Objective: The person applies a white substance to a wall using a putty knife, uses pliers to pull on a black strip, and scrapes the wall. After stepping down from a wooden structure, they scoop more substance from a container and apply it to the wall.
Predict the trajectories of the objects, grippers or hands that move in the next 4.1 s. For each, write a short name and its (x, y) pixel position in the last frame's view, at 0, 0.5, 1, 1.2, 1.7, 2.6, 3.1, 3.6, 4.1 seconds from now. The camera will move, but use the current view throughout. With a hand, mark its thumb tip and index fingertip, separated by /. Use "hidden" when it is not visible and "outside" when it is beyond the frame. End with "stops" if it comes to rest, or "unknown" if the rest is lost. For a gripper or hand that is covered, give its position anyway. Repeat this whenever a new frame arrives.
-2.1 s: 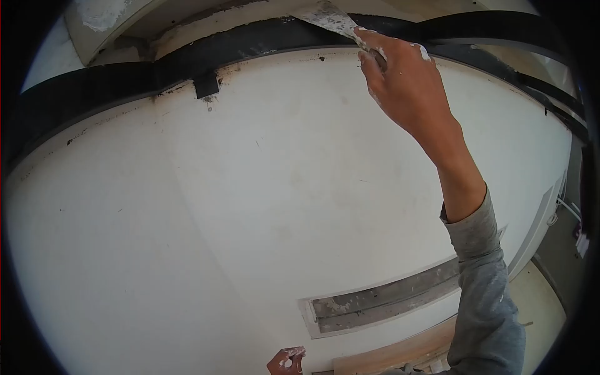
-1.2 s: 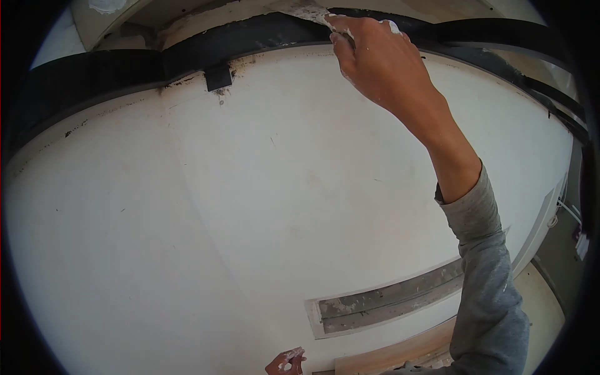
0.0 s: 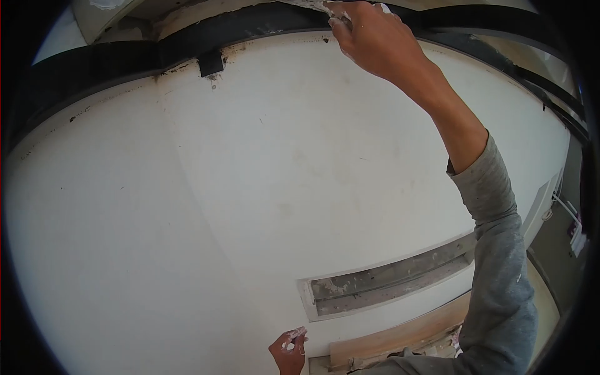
metal putty knife: (319, 6) outside (308, 2) (315, 6) (326, 6) outside outside (323, 31) (400, 233)
left hand: (299, 341)/(301, 337) (300, 338)/(302, 334) (293, 335)/(294, 331) (294, 337)/(297, 332) (301, 332)/(304, 328) (296, 338)/(295, 334) (289, 339)/(289, 337) (284, 343)/(284, 342) (249, 235)/(258, 232)
right hand: (343, 24)/(336, 12) (326, 12)/(327, 3) (324, 16)/(322, 1) (332, 24)/(333, 7) (337, 15)/(339, 3) (306, 4)/outside (311, 3)/outside (366, 69)/(354, 42) (418, 252)/(399, 249)

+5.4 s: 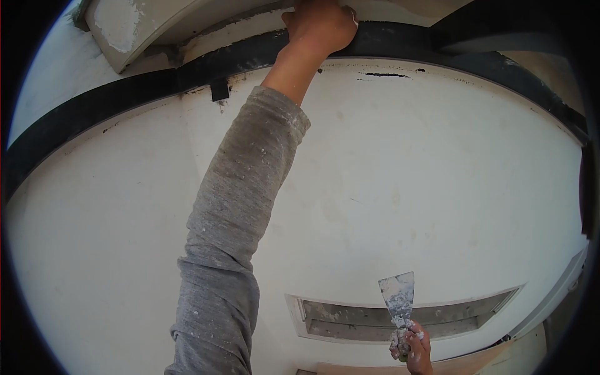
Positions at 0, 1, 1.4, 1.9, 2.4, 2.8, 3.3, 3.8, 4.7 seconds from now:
metal putty knife: (401, 314) (285, 46) (271, 32) (279, 30) (275, 26) (270, 30) (279, 28) (276, 33) (280, 29)
left hand: (335, 7)/outside (197, 57)/(200, 48) (243, 49)/(222, 37) (256, 41)/(234, 40) (251, 34)/(232, 33) (241, 30)/(232, 34) (258, 37)/(232, 30) (252, 31)/(233, 29) (223, 39)/(223, 36)
right hand: (412, 331)/(397, 328) (320, 63)/(310, 49) (296, 42)/(288, 29) (302, 43)/(292, 29) (290, 34)/(292, 26) (288, 38)/(296, 39) (313, 42)/(306, 38) (295, 47)/(303, 45) (313, 43)/(314, 43)

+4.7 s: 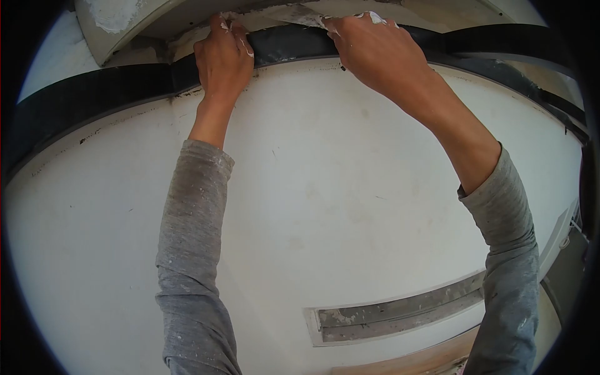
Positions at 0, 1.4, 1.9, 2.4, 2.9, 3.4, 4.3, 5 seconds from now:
metal putty knife: (317, 21) (329, 20) (337, 20) (325, 21) (319, 21) (304, 20) (282, 20) (322, 18)
left hand: (239, 27)/(235, 25) (222, 29)/(209, 29) (230, 33)/(218, 34) (222, 37)/(214, 41) (219, 46)/(211, 45) (209, 58)/(194, 48) (212, 60)/(200, 52) (211, 60)/(201, 59)
right hand: (355, 39)/(351, 40) (359, 43)/(351, 30) (373, 37)/(377, 37) (346, 29)/(352, 29) (344, 33)/(335, 20) (329, 24)/(340, 24) (316, 19)/(324, 18) (344, 24)/(350, 23)

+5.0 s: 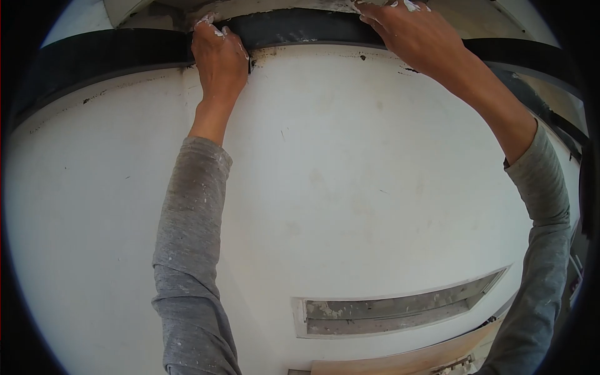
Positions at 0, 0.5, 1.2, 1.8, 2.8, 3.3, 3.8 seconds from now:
metal putty knife: (350, 5) (348, 6) (345, 12) (331, 7) (327, 6) (396, 308) outside
left hand: (229, 33)/(220, 31) (228, 34)/(213, 27) (230, 33)/(218, 23) (231, 33)/(215, 23) (228, 33)/(216, 24) (257, 9)/(233, 14) outside
right hand: (372, 14)/(376, 14) (359, 15)/(352, 1) (368, 30)/(367, 15) (362, 18)/(368, 22) (349, 17)/(346, 7) (396, 321)/(396, 320) outside

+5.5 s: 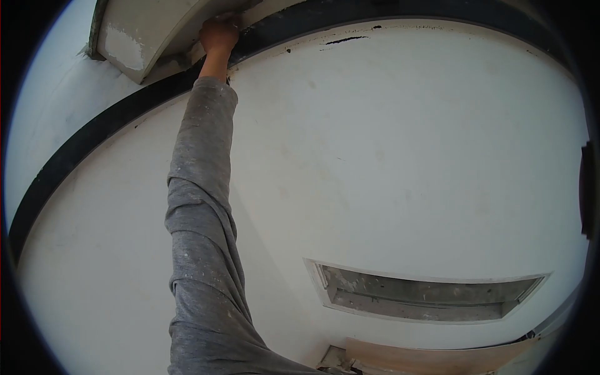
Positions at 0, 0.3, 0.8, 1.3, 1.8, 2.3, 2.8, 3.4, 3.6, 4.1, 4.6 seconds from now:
metal putty knife: hidden hidden hidden (384, 225) (225, 34) (224, 34) (220, 33) (217, 35) (216, 36) (214, 37) (210, 44)

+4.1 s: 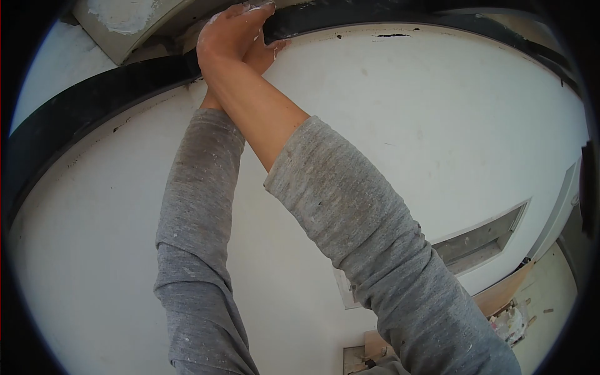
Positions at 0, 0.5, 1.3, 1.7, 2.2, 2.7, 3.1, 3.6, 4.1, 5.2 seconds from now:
metal putty knife: (251, 7) (258, 10) (291, 13) (299, 16) (304, 17) (279, 11) (296, 10) (418, 276) (437, 282) (450, 314)
left hand: (283, 33)/(271, 14) (279, 37)/(268, 15) (266, 46)/(258, 16) (272, 52)/(256, 11) (273, 44)/(259, 19) (266, 45)/(261, 13) (267, 46)/(256, 14) (273, 122)/(272, 125) (253, 99)/(258, 98) (391, 92)/(388, 83)
right hand: (235, 10)/(258, 6) (268, 7)/(263, 6) (283, 20)/(300, 18) (278, 17)/(278, 12) (294, 18)/(290, 29) (254, 24)/(268, 30) (292, 19)/(279, 21) (418, 290)/(414, 289) (438, 287)/(429, 288) (443, 324)/(443, 326)

